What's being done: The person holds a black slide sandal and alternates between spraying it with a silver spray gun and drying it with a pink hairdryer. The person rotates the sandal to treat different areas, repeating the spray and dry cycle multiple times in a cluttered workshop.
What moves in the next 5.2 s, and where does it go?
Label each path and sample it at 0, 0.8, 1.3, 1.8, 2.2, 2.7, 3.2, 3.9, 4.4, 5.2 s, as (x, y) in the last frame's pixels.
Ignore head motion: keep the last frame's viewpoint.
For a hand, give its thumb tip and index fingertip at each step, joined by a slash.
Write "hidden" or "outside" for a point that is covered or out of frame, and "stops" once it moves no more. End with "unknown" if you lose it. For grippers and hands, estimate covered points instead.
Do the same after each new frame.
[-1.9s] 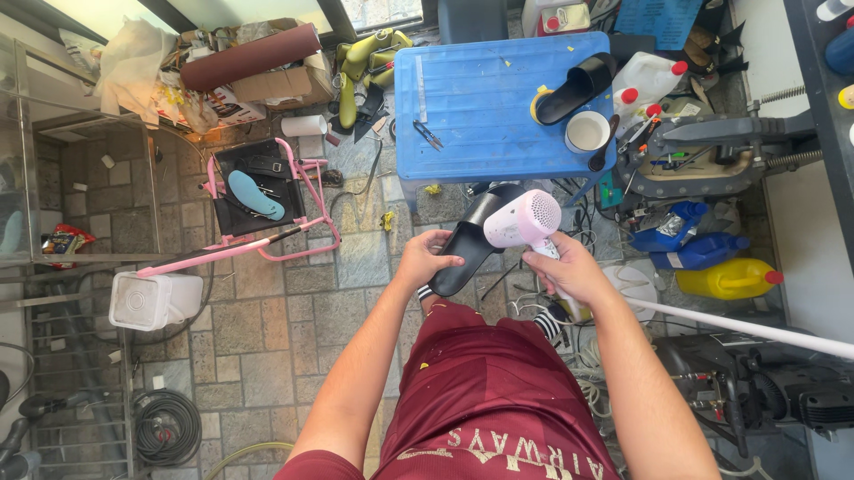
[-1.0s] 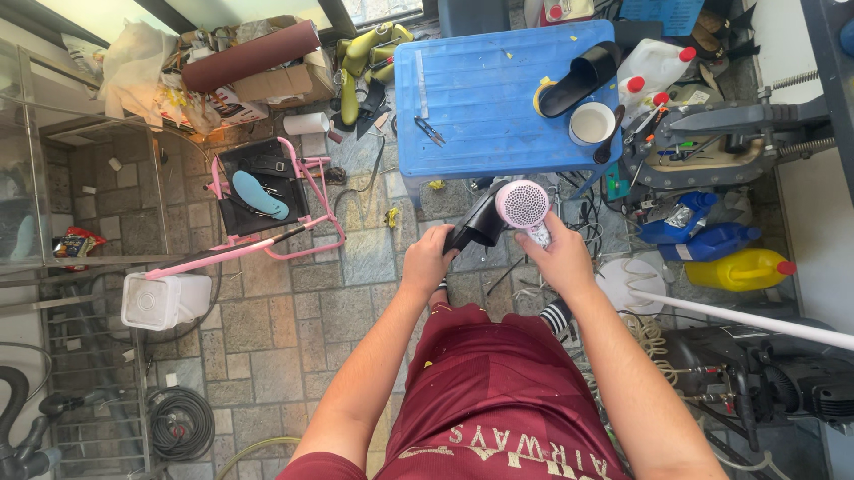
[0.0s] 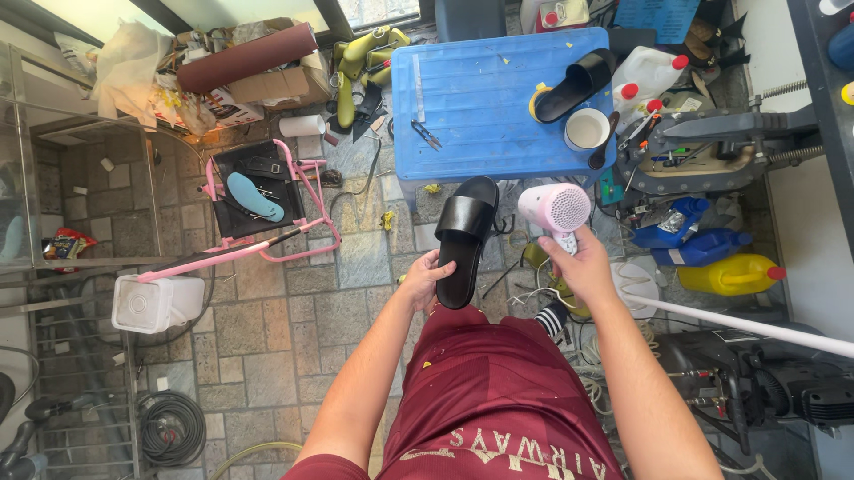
black slide sandal: (464, 240) (472, 232) (478, 227) (478, 231) (480, 235) (480, 234) (479, 236) (507, 223) (515, 227) (504, 227)
pink hairdryer: (555, 211) (557, 220) (529, 227) (546, 222) (564, 218) (546, 216) (547, 213) (586, 234) (590, 240) (600, 231)
left hand: (454, 263)/(456, 251) (460, 258)/(451, 238) (463, 255)/(450, 232) (461, 257)/(451, 233) (466, 258)/(465, 242) (467, 263)/(453, 240) (465, 262)/(453, 241) (500, 262)/(480, 229) (515, 239)/(504, 197) (486, 240)/(495, 238)
right hand: (544, 242)/(549, 231) (551, 251)/(551, 243) (530, 256)/(532, 241) (546, 254)/(545, 246) (553, 244)/(551, 242) (539, 246)/(539, 239) (529, 244)/(534, 237) (530, 260)/(546, 249) (531, 262)/(542, 242) (566, 246)/(571, 236)

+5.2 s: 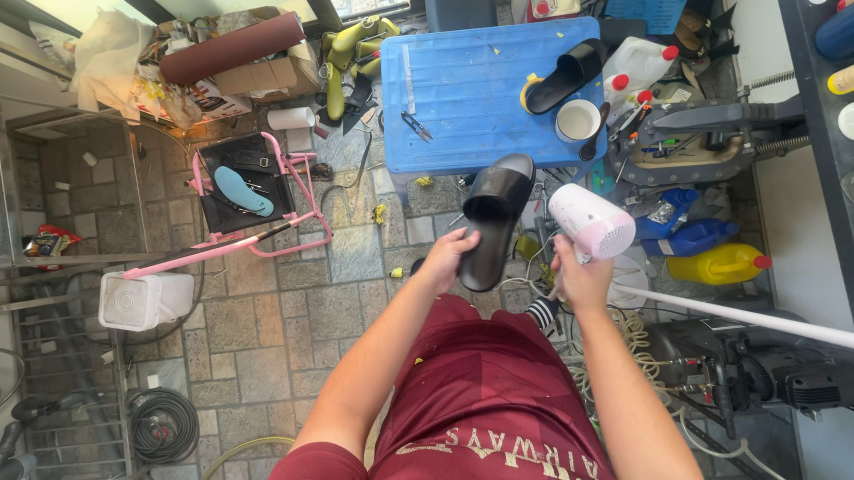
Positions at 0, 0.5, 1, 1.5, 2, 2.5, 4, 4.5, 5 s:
black slide sandal: (495, 220) (480, 233) (461, 205) (442, 200) (433, 211) (435, 211) (468, 197) (475, 188) (477, 190)
pink hairdryer: (591, 223) (549, 243) (514, 229) (472, 225) (515, 219) (523, 200) (552, 206) (559, 202) (564, 217)
left hand: (477, 233)/(486, 231) (459, 245)/(468, 239) (441, 238)/(435, 218) (420, 230)/(417, 209) (405, 227)/(409, 210) (408, 227)/(421, 219) (539, 417)/(565, 400) (538, 414)/(574, 371) (464, 228)/(440, 192)
right hand: (558, 238)/(563, 229) (546, 269)/(546, 269) (513, 263)/(513, 240) (477, 252)/(477, 233) (510, 251)/(510, 244) (510, 234)/(520, 220) (491, 222)/(527, 201) (496, 219)/(525, 205) (498, 217)/(519, 209)

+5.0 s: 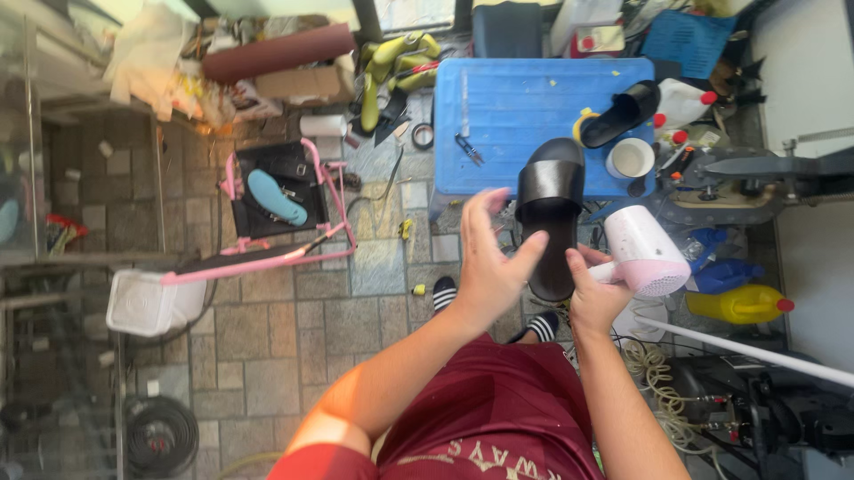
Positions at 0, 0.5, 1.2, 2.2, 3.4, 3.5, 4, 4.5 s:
black slide sandal: (551, 216) (544, 208) (534, 214) (549, 227) (456, 140) (456, 133) (474, 101) (492, 115)
pink hairdryer: (645, 252) (642, 238) (652, 216) outside hidden hidden hidden hidden
left hand: (554, 258)/(527, 218) (528, 244)/(518, 222) (524, 247)/(515, 223) (545, 249)/(546, 235) (456, 157)/(439, 143) (453, 145)/(440, 129) (462, 115)/(454, 99) (525, 157)/(514, 145)
right hand: (573, 245)/(593, 238) (607, 249)/(611, 239) (635, 244)/(646, 228) outside (718, 294)/(744, 292) (688, 307)/(715, 304) (547, 373)/(585, 371) (534, 370)/(561, 372)

